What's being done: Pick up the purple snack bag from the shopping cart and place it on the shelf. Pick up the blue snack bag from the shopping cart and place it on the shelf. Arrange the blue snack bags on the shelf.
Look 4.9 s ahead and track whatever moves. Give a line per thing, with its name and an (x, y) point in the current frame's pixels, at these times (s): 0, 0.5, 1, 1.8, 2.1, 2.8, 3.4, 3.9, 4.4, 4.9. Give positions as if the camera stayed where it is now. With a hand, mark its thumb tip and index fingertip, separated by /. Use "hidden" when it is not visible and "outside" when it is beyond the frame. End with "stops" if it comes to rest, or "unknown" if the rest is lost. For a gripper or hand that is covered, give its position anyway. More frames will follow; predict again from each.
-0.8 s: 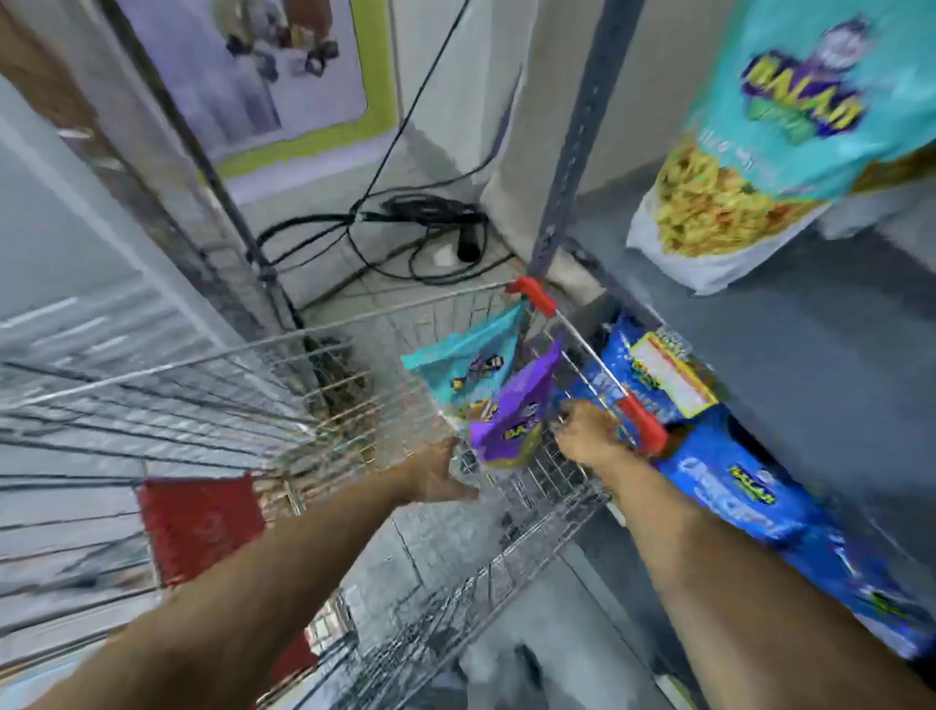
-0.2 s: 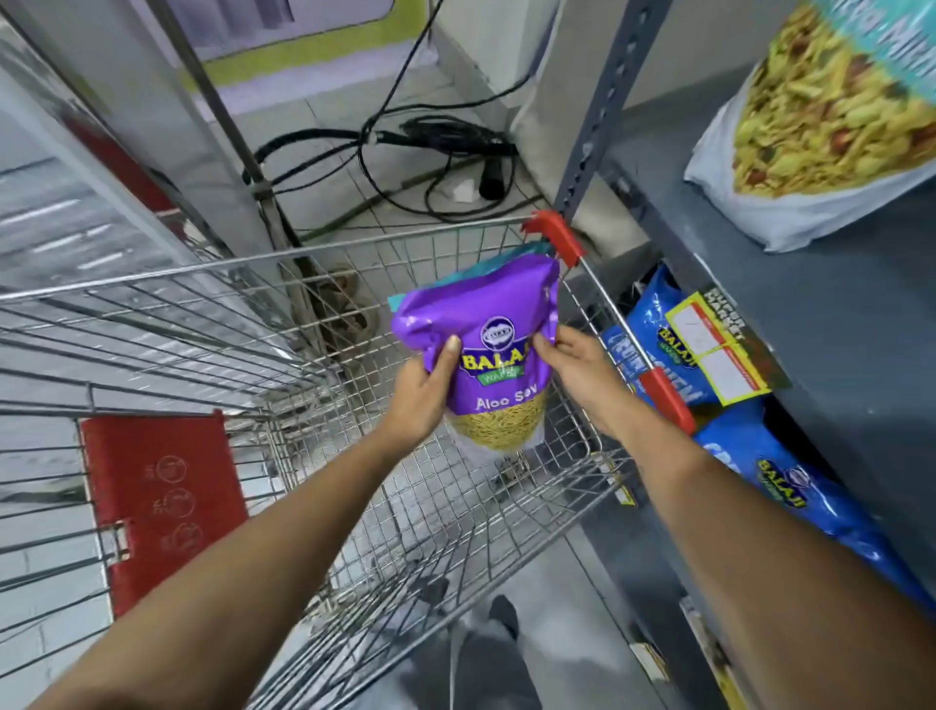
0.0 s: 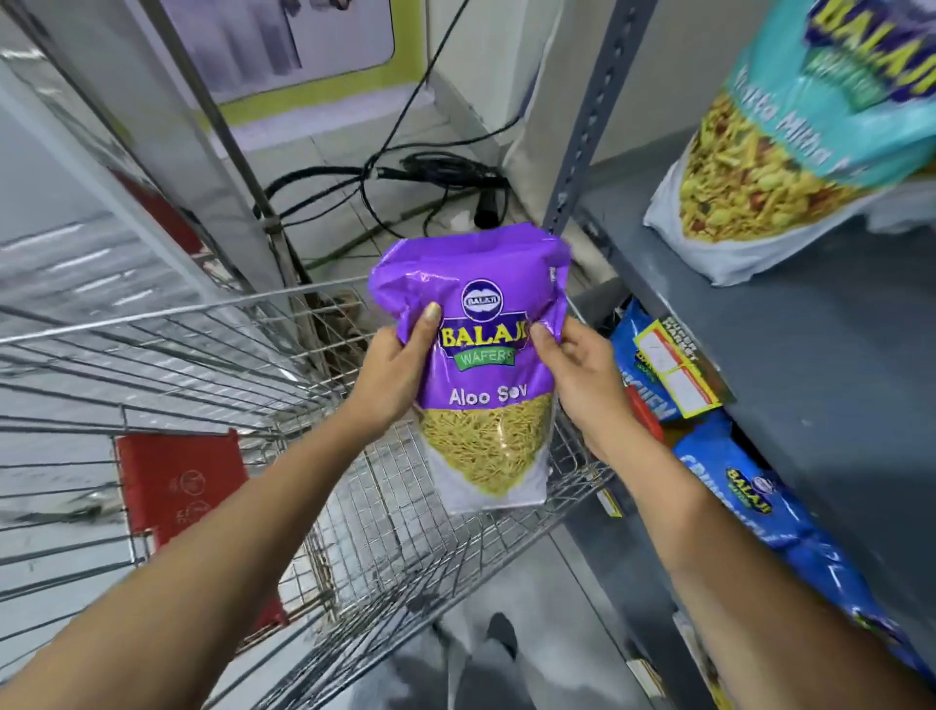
purple Aloo Sev snack bag: (480, 363) outside hidden hidden hidden hidden hidden hidden hidden hidden
teal Khatta Mitha snack bag: (465, 334) (465, 334) (465, 334) (465, 334) (465, 334) (461, 347) (702, 347) outside outside outside
teal Khatta Mitha snack bag: (812, 124) (812, 124) (812, 124) (812, 124) (812, 124) (812, 124) (812, 124) (812, 124) (812, 124) (809, 97)
left hand: (434, 310)/(458, 336) outside outside (740, 412)/(749, 411) (461, 427)/(434, 411) (447, 309)/(423, 330) (735, 253)/(653, 266) outside (781, 264)/(754, 265) (770, 275)/(701, 170)
right hand: (530, 327)/(521, 330) outside unknown

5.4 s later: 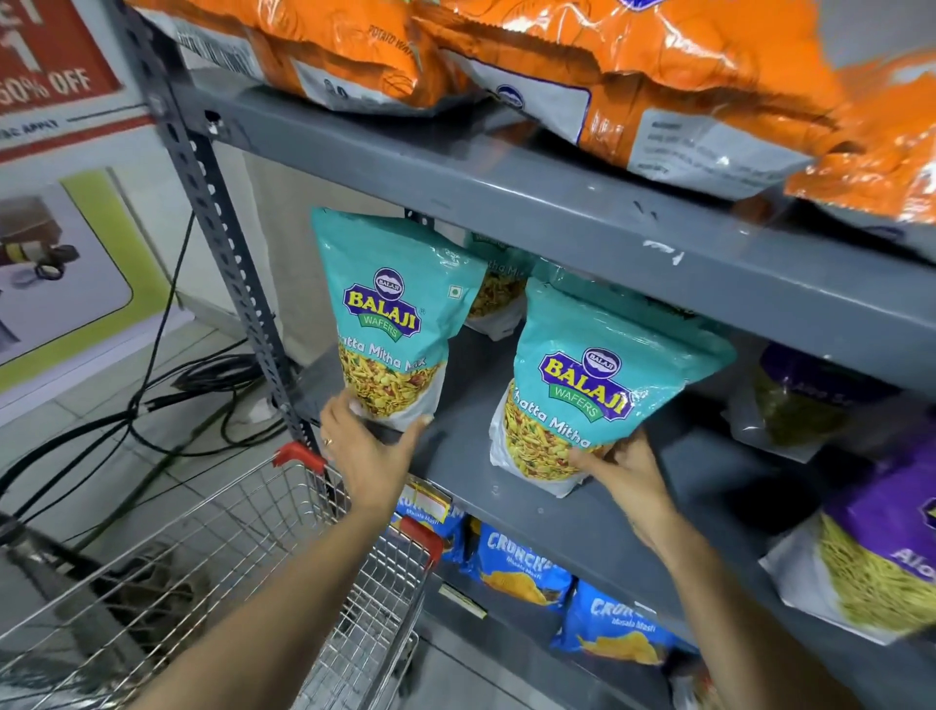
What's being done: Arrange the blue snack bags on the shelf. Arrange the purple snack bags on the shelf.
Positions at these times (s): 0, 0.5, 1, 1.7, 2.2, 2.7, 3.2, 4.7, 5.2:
purple Aloo Sev snack bag: (870, 549) (870, 549) (870, 549) (870, 549) (870, 549) (870, 549) (870, 549) outside outside
left hand: (428, 417)/(362, 392) (535, 323)/(540, 333) (420, 438)/(320, 383) (415, 419)/(351, 370) (485, 474)/(457, 438) (529, 475)/(509, 444) (826, 651)/(760, 525) (812, 603)/(760, 516) (811, 601)/(767, 519)
right hand: (561, 458)/(593, 412) (644, 356)/(648, 344) (539, 488)/(572, 437) (539, 488)/(572, 443) (567, 507)/(607, 449) (565, 495)/(602, 437) outside outside outside

